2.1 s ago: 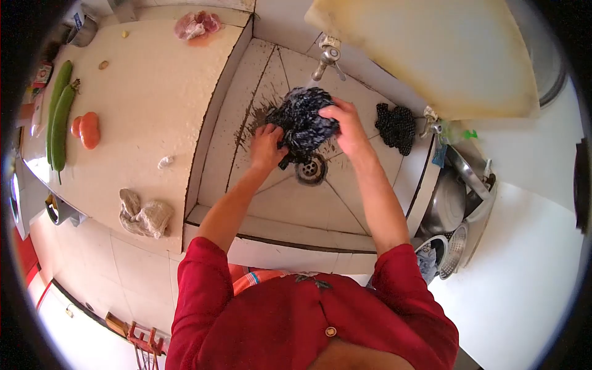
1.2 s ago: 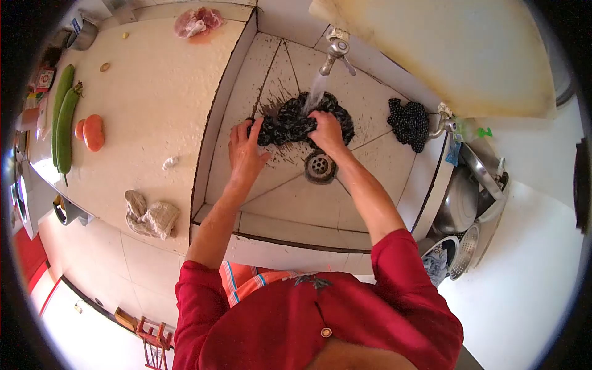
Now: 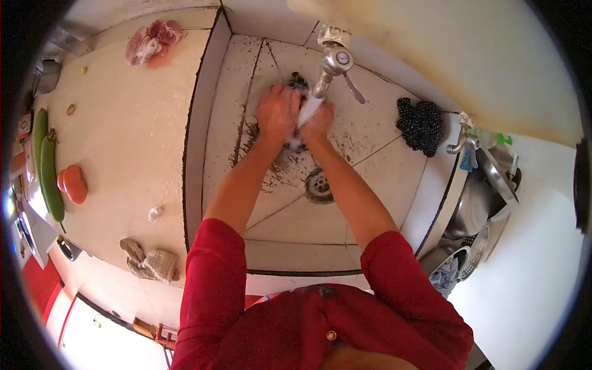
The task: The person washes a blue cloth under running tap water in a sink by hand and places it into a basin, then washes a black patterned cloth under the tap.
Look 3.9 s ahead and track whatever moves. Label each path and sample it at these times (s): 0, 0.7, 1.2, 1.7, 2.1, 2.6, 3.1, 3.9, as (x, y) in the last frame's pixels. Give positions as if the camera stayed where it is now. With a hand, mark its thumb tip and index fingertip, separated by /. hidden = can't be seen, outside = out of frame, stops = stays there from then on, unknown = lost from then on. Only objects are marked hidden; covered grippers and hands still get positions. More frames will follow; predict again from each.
dark cloth with white leaf pattern: (296, 116) (295, 122) (292, 140) (294, 150) (294, 140) (300, 135) (307, 136) (297, 133)
left hand: (295, 99)/(288, 98) (295, 106)/(288, 103) (294, 135)/(289, 128) (295, 139)/(288, 137) (300, 133)/(294, 129) (297, 142)/(294, 136) (302, 135)/(295, 129) (299, 125)/(291, 121)
right hand: (306, 105)/(306, 97) (307, 107)/(311, 97) (299, 134)/(302, 122) (294, 141)/(294, 134) (296, 135)/(302, 122) (303, 142)/(306, 133) (304, 140)/(305, 128) (298, 128)/(302, 121)

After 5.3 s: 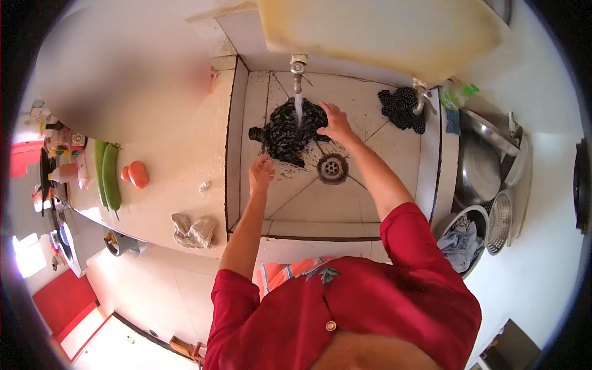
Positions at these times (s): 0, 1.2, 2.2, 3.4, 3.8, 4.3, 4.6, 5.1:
dark cloth with white leaf pattern: (291, 130) (285, 134) (283, 139) (302, 128) (299, 106) (304, 116) (307, 116) (316, 117)
left hand: (268, 159)/(267, 156) (282, 127)/(295, 128) (277, 116)/(289, 116) (263, 126)/(254, 127) (252, 128)/(243, 112) (273, 125)/(270, 119) (274, 128)/(271, 117) (296, 132)/(297, 127)
right hand: (317, 130)/(321, 102) (279, 116)/(284, 121) (268, 119)/(275, 117) (299, 152)/(293, 133) (337, 102)/(341, 87) (313, 130)/(319, 127) (310, 134)/(320, 124) (306, 135)/(314, 124)

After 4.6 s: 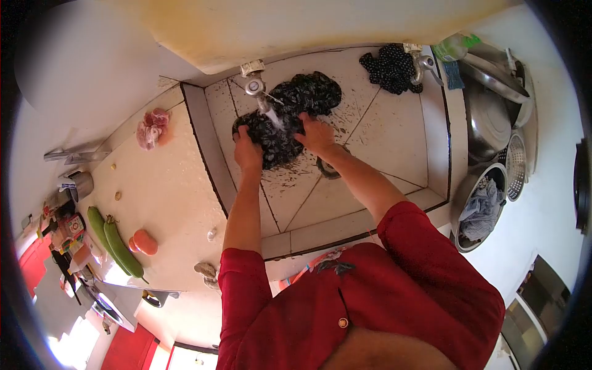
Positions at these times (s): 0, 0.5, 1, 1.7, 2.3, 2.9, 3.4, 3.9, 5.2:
dark cloth with white leaf pattern: (287, 117) (299, 132) (291, 196) (276, 172) (280, 145) (280, 145) (282, 142) (263, 142) (292, 155)
left hand: (255, 143)/(248, 132) (283, 176)/(283, 169) (219, 182)/(218, 190) (234, 153)/(231, 135) (258, 135)/(248, 126) (253, 121)/(259, 110) (262, 134)/(260, 124) (214, 133)/(217, 129) (273, 173)/(275, 173)
right hand: (298, 135)/(305, 119) (294, 146)/(299, 129) (301, 221)/(292, 191) (282, 163)/(285, 142) (288, 108)/(281, 112) (294, 121)/(298, 106) (290, 101)/(287, 105) (309, 123)/(308, 105) (314, 127)/(320, 134)

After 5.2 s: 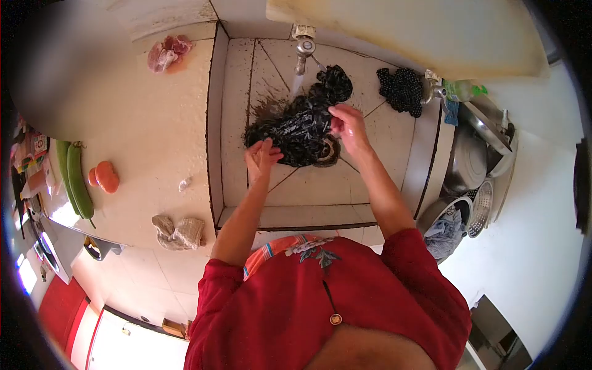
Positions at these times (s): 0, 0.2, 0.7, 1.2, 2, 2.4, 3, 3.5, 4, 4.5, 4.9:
dark cloth with white leaf pattern: (298, 127) (309, 116) (290, 120) (298, 116) (291, 113) (295, 107) (292, 113) (295, 108) (305, 107) (332, 110) (301, 129)
left hand: (270, 139)/(270, 141) (261, 118)/(264, 118) (261, 119)/(260, 112) (272, 117)/(265, 124) (272, 105)/(275, 99) (270, 98)/(270, 94) (277, 112)/(272, 104) (264, 100)/(264, 97) (284, 93)/(289, 93) (266, 133)/(259, 121) (242, 164)/(244, 159)
right hand: (332, 107)/(334, 115) (370, 113)/(370, 121) (298, 70)/(286, 75) (368, 240)/(350, 241) (312, 95)/(309, 93) (333, 107)/(332, 109) (307, 93)/(303, 93) (325, 78)/(328, 83) (290, 105)/(294, 97) (392, 87)/(383, 71) (335, 149)/(335, 142)

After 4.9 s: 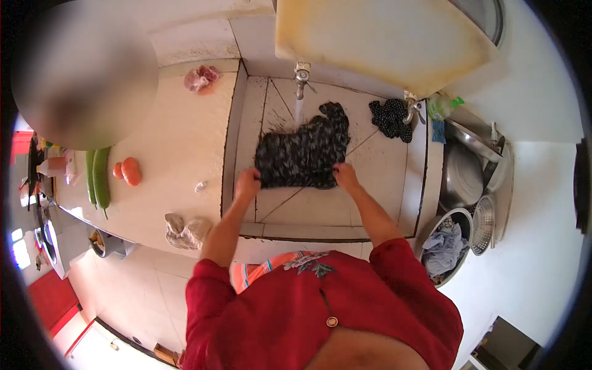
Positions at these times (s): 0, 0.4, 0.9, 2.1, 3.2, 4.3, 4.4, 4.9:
dark cloth with white leaf pattern: (303, 153) (319, 139) (410, 53) (374, 84) (316, 139) (293, 133) stops
left hand: (252, 179)/(255, 175) (241, 117)/(241, 102) unknown
right hand: (334, 172)/(334, 166) (391, 107)/(378, 96) unknown

